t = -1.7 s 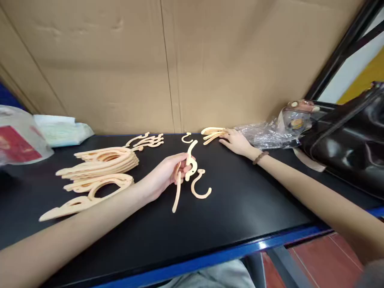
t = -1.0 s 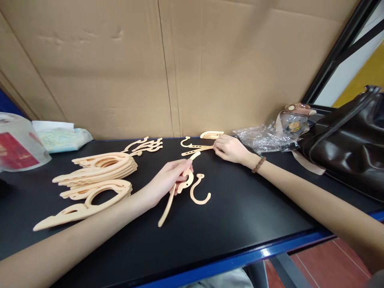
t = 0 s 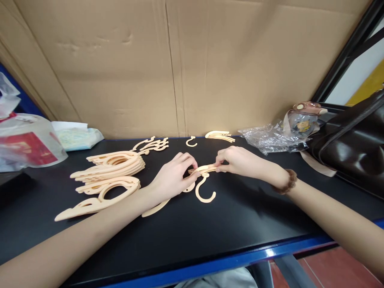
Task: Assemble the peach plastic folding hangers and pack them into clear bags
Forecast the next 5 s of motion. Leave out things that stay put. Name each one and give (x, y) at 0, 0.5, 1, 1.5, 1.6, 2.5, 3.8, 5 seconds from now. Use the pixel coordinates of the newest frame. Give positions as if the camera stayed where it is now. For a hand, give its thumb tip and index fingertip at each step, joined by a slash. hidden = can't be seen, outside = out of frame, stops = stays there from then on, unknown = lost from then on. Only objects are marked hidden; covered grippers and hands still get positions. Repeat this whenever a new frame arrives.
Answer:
peach grooved hanger arm: (206, 170) (206, 168) (204, 168) (210, 169) (210, 169) (209, 169) (201, 167) (191, 169)
left hand: (202, 172)/(196, 173) (200, 172)/(199, 176) (195, 173)/(201, 170) (197, 173)/(201, 171) (197, 174)/(200, 171) (197, 174)/(201, 170) (193, 167)/(195, 170) (196, 137)/(191, 136)
right hand: (218, 168)/(220, 170) (212, 167)/(218, 169) (211, 167)/(217, 168) (205, 146)/(208, 148) (197, 148)/(199, 144) (197, 135)/(198, 138) (206, 185)/(207, 185) (207, 183)/(208, 185)

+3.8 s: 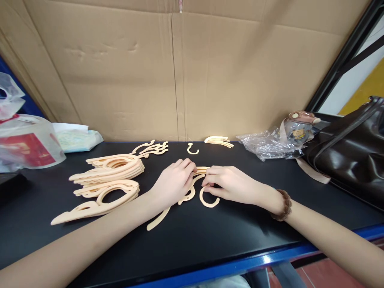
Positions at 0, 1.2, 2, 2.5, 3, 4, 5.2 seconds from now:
peach plastic hanger hook: (203, 200) (204, 199) (214, 169) (221, 147) (219, 147) (210, 153) (205, 163)
peach grooved hanger arm: (200, 172) (191, 174) (198, 172) (200, 169) (199, 173) (195, 176) (196, 183)
left hand: (192, 172)/(194, 175) (196, 142)/(191, 140) (189, 168)/(190, 169) (185, 170)/(189, 175) (199, 169)/(188, 179) (203, 182)/(181, 178) (197, 185)/(193, 183)
right hand: (205, 190)/(206, 190) (207, 188)/(207, 190) (215, 168)/(217, 174) (223, 150)/(228, 158) (220, 151)/(220, 158) (214, 157)/(214, 168) (210, 168)/(206, 177)

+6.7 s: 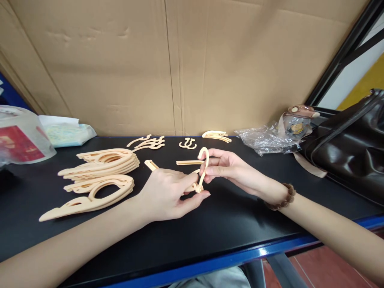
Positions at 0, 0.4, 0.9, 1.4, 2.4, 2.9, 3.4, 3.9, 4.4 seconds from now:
peach grooved hanger arm: (171, 178) (171, 177) (171, 175) (172, 176) (169, 175) (169, 174) (162, 164) (157, 163) (159, 161)
left hand: (206, 190)/(190, 194) (201, 190)/(190, 197) (200, 189)/(185, 195) (199, 187)/(189, 194) (206, 189)/(186, 191) (207, 191)/(189, 187) (202, 187)/(186, 192) (206, 189)/(183, 190) (202, 187)/(190, 181)
right hand: (205, 173)/(200, 162) (204, 172)/(199, 164) (204, 174)/(201, 164) (203, 174)/(202, 166) (206, 168)/(203, 160) (203, 172)/(202, 163) (199, 173)/(205, 169) stops

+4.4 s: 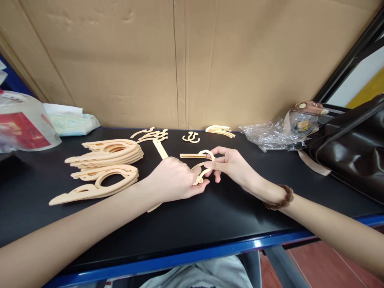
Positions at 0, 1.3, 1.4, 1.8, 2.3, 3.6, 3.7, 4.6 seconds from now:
peach plastic hanger hook: (211, 158) (222, 146) (222, 147) (222, 143) (216, 145) (213, 152) (216, 147) (182, 125)
peach grooved hanger arm: (163, 153) (171, 158) (171, 158) (177, 158) (177, 160) (167, 160) (167, 160) (175, 152)
peach grooved hanger arm: (194, 156) (194, 156) (194, 156) (194, 156) (194, 156) (194, 156) (194, 156) (209, 146)
left hand: (204, 180)/(193, 173) (203, 168)/(198, 168) (203, 169)/(198, 171) (203, 161)/(194, 169) (208, 167)/(193, 174) (210, 181)/(195, 172) (205, 172)/(194, 171) (185, 143)/(186, 150)
right hand: (202, 163)/(207, 161) (208, 157)/(210, 152) (209, 158)/(209, 151) (215, 152)/(211, 139) (213, 156)/(206, 142) (202, 167)/(201, 150) (203, 163)/(204, 145) (222, 139)/(221, 149)

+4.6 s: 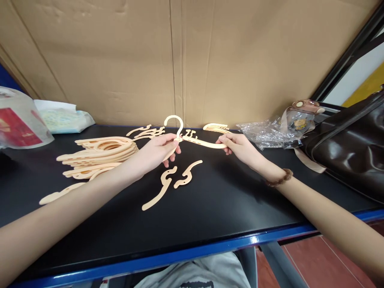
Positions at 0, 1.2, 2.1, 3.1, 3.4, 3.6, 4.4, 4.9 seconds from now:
peach plastic hanger hook: (179, 122) (206, 130) (207, 144) (210, 147) (211, 148) (206, 131) (239, 130) (249, 137)
peach grooved hanger arm: (172, 150) (188, 164) (181, 174) (169, 168) (168, 169) (197, 158) (210, 158) (212, 154)
peach grooved hanger arm: (206, 144) (208, 161) (215, 167) (213, 171) (212, 170) (210, 153) (252, 165) (267, 168)
left hand: (181, 141)/(182, 148) (202, 154)/(209, 157) (203, 168)/(203, 181) (200, 173)/(202, 178) (198, 167)/(202, 175) (196, 162)/(206, 154) (200, 162)/(200, 160) (192, 163)/(185, 165)
right hand: (219, 137)/(218, 147) (204, 166)/(204, 163) (205, 177)/(207, 177) (203, 181)/(205, 183) (200, 175)/(206, 181) (204, 157)/(212, 166) (204, 162)/(198, 153) (210, 158)/(207, 157)

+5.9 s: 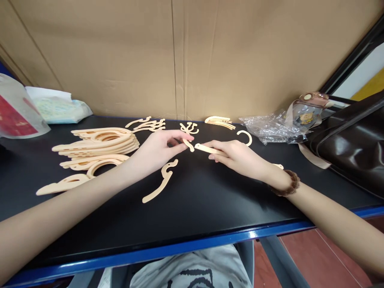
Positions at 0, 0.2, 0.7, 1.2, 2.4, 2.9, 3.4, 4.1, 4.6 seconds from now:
peach plastic hanger hook: (248, 136) (247, 136) (249, 133) (249, 130) (248, 130) (247, 130) (241, 132) (235, 138) hidden
peach grooved hanger arm: (212, 151) (211, 153) (211, 153) (212, 155) (212, 157) (212, 159) (211, 159) (211, 163) (208, 164)
peach grooved hanger arm: (275, 166) (275, 166) (267, 161) (259, 156) (259, 156) (257, 156) (256, 155) (263, 163) hidden
peach notched hanger end piece: (187, 143) (190, 145) (185, 130) (185, 138) (185, 151) (188, 158) (190, 157) hidden hidden
left hand: (190, 146)/(194, 143) (191, 145)/(187, 149) (179, 134)/(188, 136) (180, 142)/(185, 145) (189, 154)/(181, 159) (197, 162)/(183, 162) (197, 163)/(182, 162) (196, 166)/(183, 168) (195, 166)/(181, 166)
right hand: (211, 157)/(201, 148) (211, 159)/(200, 150) (211, 158)/(213, 155) (212, 159)/(217, 157) (211, 160)/(216, 158) (209, 164)/(215, 162) (208, 166)/(214, 164) (206, 169)/(211, 167) (205, 169)/(210, 167)

